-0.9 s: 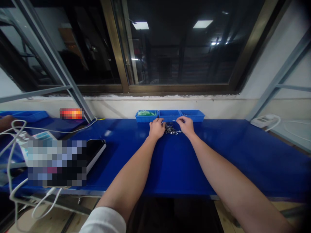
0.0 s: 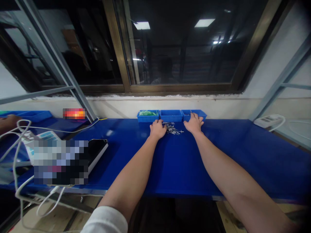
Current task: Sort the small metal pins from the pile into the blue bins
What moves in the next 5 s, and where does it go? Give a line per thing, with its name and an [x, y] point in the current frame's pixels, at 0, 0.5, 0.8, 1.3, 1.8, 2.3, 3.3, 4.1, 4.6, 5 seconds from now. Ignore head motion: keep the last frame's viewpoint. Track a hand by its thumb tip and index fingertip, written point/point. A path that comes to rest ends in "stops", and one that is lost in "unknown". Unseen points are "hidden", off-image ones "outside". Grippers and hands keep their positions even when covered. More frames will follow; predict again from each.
small metal pin: hidden hidden hidden hidden hidden hidden [172, 124] [182, 114] hidden hidden
left hand: [165, 125]/[163, 122] [166, 126]/[163, 122] [162, 121]/[164, 124] [160, 122]/[162, 127] [160, 119]/[161, 126] [157, 121]/[160, 124] [170, 125]/[171, 126] [167, 124]/[167, 120] [171, 128]/[166, 122] [172, 129]/[167, 124]
right hand: [185, 121]/[190, 114] [184, 122]/[189, 115] [184, 122]/[188, 114] [183, 123]/[188, 114] [184, 123]/[187, 115] [177, 127]/[177, 126] [174, 124]/[173, 126] [182, 119]/[182, 114] [179, 124]/[181, 116] [172, 128]/[173, 129]

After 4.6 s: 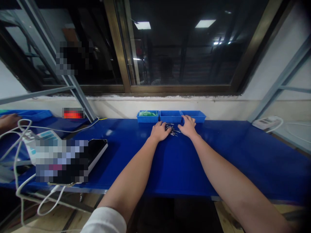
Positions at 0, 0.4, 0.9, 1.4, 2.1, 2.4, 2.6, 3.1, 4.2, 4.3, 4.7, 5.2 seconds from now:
left hand: [171, 128]/[165, 123] [171, 130]/[167, 125] [171, 130]/[167, 124] [170, 128]/[172, 126] [173, 127]/[172, 129] [167, 125]/[168, 127] [167, 125]/[169, 127] [167, 125]/[169, 123] [174, 134]/[168, 125] [174, 134]/[168, 125] [172, 128]/[171, 124] [172, 126]/[171, 126]
right hand: [179, 125]/[181, 116] [172, 129]/[173, 130] [172, 128]/[172, 129] [172, 125]/[171, 127] [174, 119]/[175, 122] [171, 123]/[173, 124] [172, 124]/[174, 126] [177, 122]/[177, 125] [175, 130]/[175, 131] [174, 130]/[174, 131] [173, 124]/[173, 128] [173, 124]/[173, 126]

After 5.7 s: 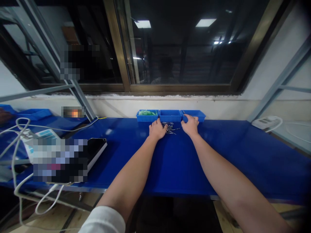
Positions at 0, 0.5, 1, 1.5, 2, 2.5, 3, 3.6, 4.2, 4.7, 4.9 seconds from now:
small metal pin: hidden hidden [175, 129] [176, 123] [171, 124] [175, 123] hidden hidden hidden hidden hidden
small metal pin: hidden hidden hidden hidden hidden hidden hidden [185, 127] [179, 125] [172, 123] [171, 123]
right hand: [183, 121]/[183, 115] [181, 125]/[186, 114] [177, 130]/[176, 128] [179, 122]/[176, 123] [172, 124]/[174, 124] [177, 121]/[176, 123] [183, 122]/[187, 114] [192, 124]/[190, 123] [181, 127]/[179, 126] [171, 124]/[172, 125] [171, 123]/[173, 126]

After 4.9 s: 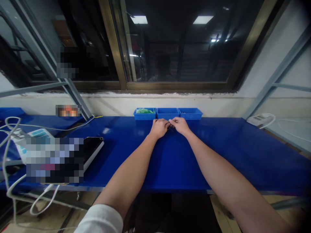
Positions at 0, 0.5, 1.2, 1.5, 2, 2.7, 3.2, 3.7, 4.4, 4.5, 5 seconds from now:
small metal pin: hidden hidden hidden hidden [172, 121] [171, 121] [171, 121] [169, 122] [171, 121] [171, 121] [180, 111]
left hand: [169, 123]/[169, 126] [166, 122]/[167, 124] [164, 121]/[162, 118] [164, 122]/[161, 119] [161, 123]/[162, 120] [164, 124]/[164, 122] [168, 125]/[169, 125] [170, 125]/[171, 125] [166, 123]/[166, 125] [166, 123]/[166, 124] [160, 122]/[161, 119]
right hand: [169, 121]/[170, 124] [168, 123]/[168, 121] [173, 120]/[174, 112] [171, 123]/[173, 113] [174, 122]/[172, 121] [172, 120]/[172, 123] [172, 117]/[174, 121] [167, 124]/[172, 122] [173, 118]/[172, 121] [174, 118]/[172, 121] [180, 117]/[181, 112]

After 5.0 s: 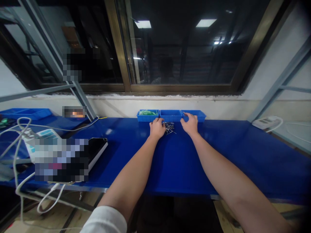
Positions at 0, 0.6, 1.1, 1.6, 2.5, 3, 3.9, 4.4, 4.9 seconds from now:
small metal pin: hidden [174, 130] [174, 127] [171, 124] [176, 123] [187, 114] hidden hidden hidden
left hand: [163, 124]/[164, 121] [162, 125]/[163, 123] [163, 126]/[164, 123] [168, 125]/[169, 126] [168, 125]/[168, 123] [166, 125]/[166, 123] [171, 131]/[165, 124] [172, 130]/[165, 124] [169, 125]/[170, 126]
right hand: [183, 119]/[184, 114] [175, 131]/[174, 132] [176, 129]/[175, 130] [173, 126]/[172, 126] [178, 120]/[177, 122] [187, 120]/[188, 114] [174, 127]/[173, 127] [176, 126]/[174, 127] [173, 124]/[172, 126]

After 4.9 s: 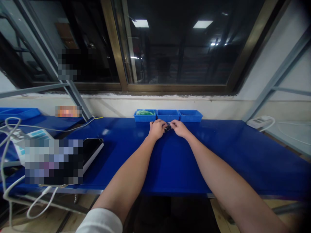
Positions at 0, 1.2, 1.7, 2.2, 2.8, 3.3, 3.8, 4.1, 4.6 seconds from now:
small metal pin: [169, 124] [184, 114] hidden hidden hidden hidden hidden hidden hidden
small metal pin: hidden hidden hidden [168, 129] [169, 123] [169, 124] [179, 115] hidden hidden
left hand: [166, 125]/[167, 126] [162, 125]/[161, 121] [161, 125]/[161, 121] [163, 126]/[163, 122] [167, 123]/[166, 127] [165, 123]/[166, 125] [161, 123]/[161, 121] [162, 124]/[161, 122] [154, 125]/[155, 124]
right hand: [171, 124]/[170, 126] [183, 119]/[185, 114] [178, 122]/[177, 120] [170, 131]/[168, 130] [171, 123]/[170, 125] [170, 125]/[171, 124] [178, 120]/[178, 117] [178, 122]/[183, 114] [165, 129]/[167, 130]

